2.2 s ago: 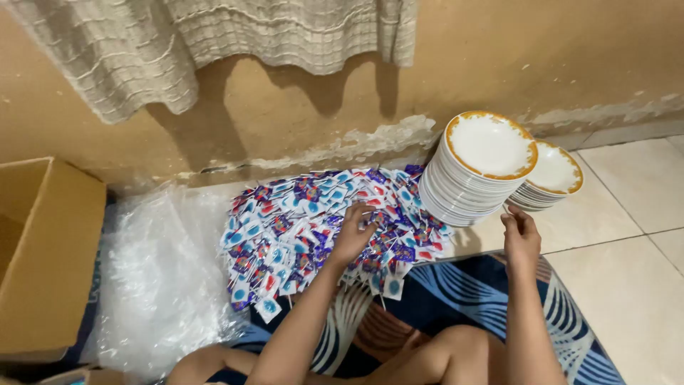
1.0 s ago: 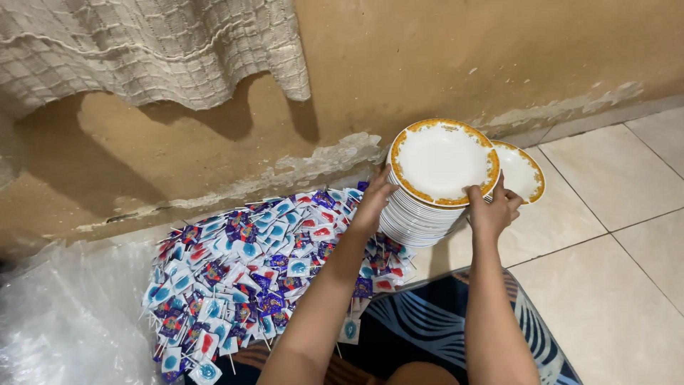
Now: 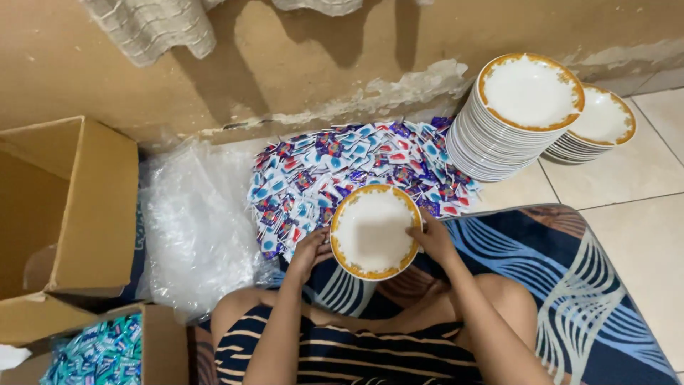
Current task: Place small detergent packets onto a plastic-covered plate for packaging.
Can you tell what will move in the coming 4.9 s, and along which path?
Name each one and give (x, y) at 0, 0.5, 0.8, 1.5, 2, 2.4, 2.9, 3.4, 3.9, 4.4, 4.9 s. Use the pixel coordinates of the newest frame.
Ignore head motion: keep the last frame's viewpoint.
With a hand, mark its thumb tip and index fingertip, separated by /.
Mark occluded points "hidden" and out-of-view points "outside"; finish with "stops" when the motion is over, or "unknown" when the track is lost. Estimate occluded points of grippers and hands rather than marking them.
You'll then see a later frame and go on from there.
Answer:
white plate with orange patterned rim: (375, 232) (345, 280) (347, 279) (350, 291) stops
clear plastic bag: hidden hidden hidden (185, 245) (276, 224) (317, 241) (328, 235) (321, 242) (307, 210) stops
left hand: (324, 235)/(329, 229) (310, 279)/(308, 268) (311, 278)/(309, 269) (240, 273)/(206, 254) (266, 275)/(264, 249) (325, 296)/(322, 272) (316, 267)/(320, 252) (298, 272)/(273, 283) (295, 248)/(269, 228) (314, 272)/(314, 264) (296, 252)/(300, 256)
right hand: (401, 228)/(409, 206) (371, 280)/(378, 259) (375, 272)/(380, 262) (395, 275)/(402, 273) (397, 274)/(399, 271) (412, 266)/(412, 260) (390, 260)/(393, 244) (379, 258)/(377, 255) (369, 257)/(375, 232) (371, 262)/(371, 245) (374, 281)/(382, 275)

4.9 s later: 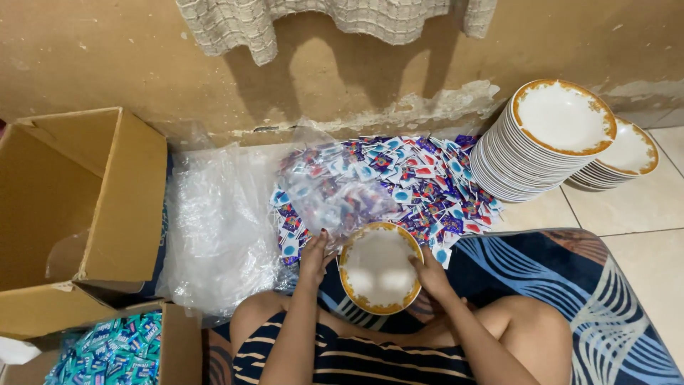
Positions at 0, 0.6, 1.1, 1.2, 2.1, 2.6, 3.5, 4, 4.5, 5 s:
white plate with orange patterned rim: (381, 268) (392, 280) (383, 257) (379, 243) (374, 203) (376, 204) (368, 208) (361, 215) (371, 215) (355, 232)
clear plastic bag: (337, 192) (337, 198) (337, 197) (337, 195) (369, 203) (372, 207) (370, 221) (367, 235) (380, 242) (372, 264)
left hand: (323, 229)/(326, 234) (320, 229)/(331, 233) (342, 254)/(341, 254) (351, 256)/(347, 255) (362, 269)/(362, 258) (360, 259)/(348, 242) (368, 280)/(366, 251) (339, 230)/(319, 216) (372, 236)/(350, 218) (347, 261)/(328, 251)
right hand: (404, 258)/(409, 252) (412, 250)/(409, 232) (412, 237)/(414, 223) (417, 234)/(423, 227) (388, 233)/(399, 235) (394, 239)/(397, 239) (383, 240)/(403, 231) (404, 235)/(404, 232) (376, 243)/(392, 227) (369, 283)/(377, 278)

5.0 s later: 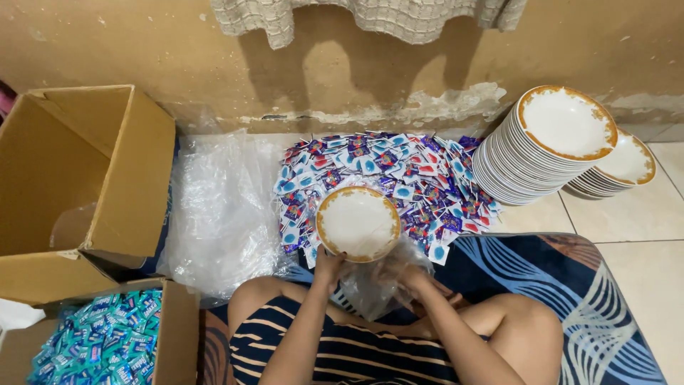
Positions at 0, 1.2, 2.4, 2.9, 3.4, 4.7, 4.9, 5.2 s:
white plate with orange patterned rim: (358, 224) (354, 227) (347, 228) (349, 230) (347, 228) (376, 260) (376, 247) (377, 238)
clear plastic bag: (374, 255) (358, 235) (353, 238) (354, 240) (357, 238) (376, 261) (376, 253) (377, 244)
left hand: (349, 251)/(330, 241) (338, 239)/(334, 240) (306, 226)/(320, 230) (335, 251)/(326, 234) (315, 241)/(310, 252) (337, 262)/(339, 266) (341, 259)/(340, 253) (348, 255)/(342, 244)
right hand: (370, 273)/(378, 269) (395, 221)/(387, 210) (391, 223)/(397, 231) (383, 237)/(389, 221) (404, 231)/(393, 217) (420, 257)/(414, 254) (414, 258)/(409, 244) (413, 250)/(409, 236)

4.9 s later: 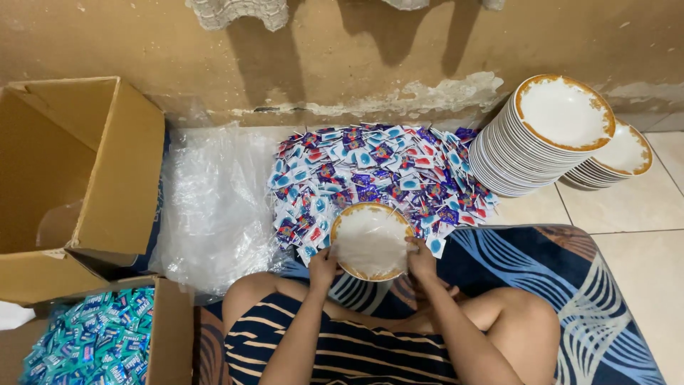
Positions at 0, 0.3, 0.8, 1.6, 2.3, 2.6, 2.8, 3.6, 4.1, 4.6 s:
left hand: (337, 253)/(336, 247) (343, 250)/(337, 239) (330, 245)/(336, 240) (333, 245)/(337, 262) (365, 265)/(349, 248) (362, 284)/(351, 250) (358, 282)/(349, 257) (327, 274)/(331, 262) (345, 279)/(340, 259) (331, 255)/(323, 264)
right hand: (410, 252)/(405, 238) (409, 244)/(405, 230) (424, 252)/(423, 250) (403, 248)/(405, 254) (407, 256)/(412, 240) (405, 253)/(410, 240) (409, 243)/(409, 238) (409, 258)/(408, 250) (410, 244)/(407, 244) (401, 243)/(406, 247)

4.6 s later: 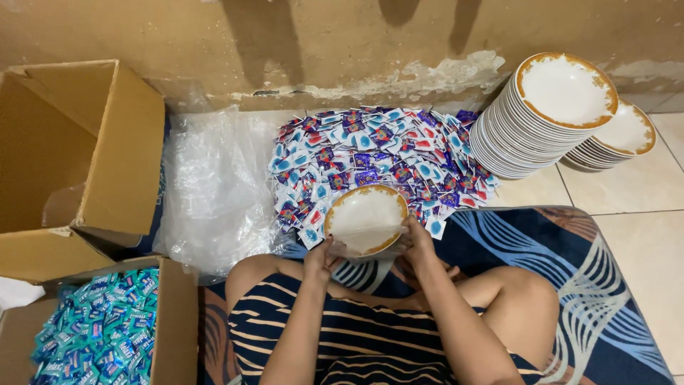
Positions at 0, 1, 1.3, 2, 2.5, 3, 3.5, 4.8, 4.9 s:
white plate with orange patterned rim: (367, 220) (366, 217) (370, 219) (369, 219) (368, 226) (368, 229) (384, 248) (376, 228) (376, 228)
clear plastic bag: (368, 230) (367, 226) (372, 227) (370, 227) (368, 231) (368, 233) (384, 248) (377, 233) (377, 232)
left hand: (333, 234)/(326, 245) (349, 240)/(336, 233) (338, 253)/(336, 237) (325, 230)/(329, 235) (335, 229)/(333, 234) (333, 235)/(323, 229) (334, 241)/(335, 244) (342, 247)/(347, 250) (350, 255)/(355, 264)
right hand: (402, 222)/(407, 226) (396, 234)/(403, 227) (414, 226)/(418, 221) (412, 216)/(410, 224) (398, 237)/(407, 235) (401, 233)/(407, 222) (428, 235)/(426, 229) (425, 246)/(437, 226) (435, 242)/(439, 228)

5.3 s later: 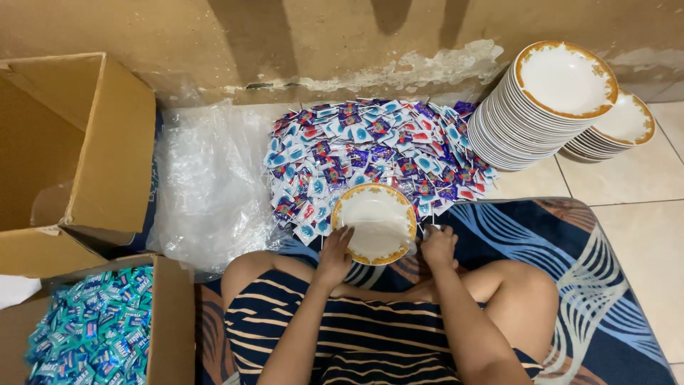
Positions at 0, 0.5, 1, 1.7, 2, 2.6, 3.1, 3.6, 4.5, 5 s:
white, blue and purple detergent packet: (430, 228) (405, 216) (363, 235) (358, 232) (365, 238) (366, 234) (359, 217) stops
purple detergent packet: hidden hidden hidden hidden hidden hidden (426, 227) (380, 251) (361, 243) (358, 224)
left hand: (347, 256)/(354, 230) (341, 250)/(349, 237) (343, 249)/(347, 242) (369, 270)/(369, 241) (380, 270)/(382, 244) (379, 261)/(375, 240) (380, 261)/(372, 242) (351, 244)/(354, 242) (381, 267)/(374, 241) (391, 262)/(378, 239)
right hand: (426, 238)/(424, 226) (415, 226)/(415, 220) (385, 256)/(378, 249) (428, 222)/(426, 220) (423, 224)/(420, 221) (424, 230)/(418, 227) (428, 230)/(426, 228) (400, 244)/(394, 240) (415, 228)/(410, 229) (417, 237)/(419, 219)

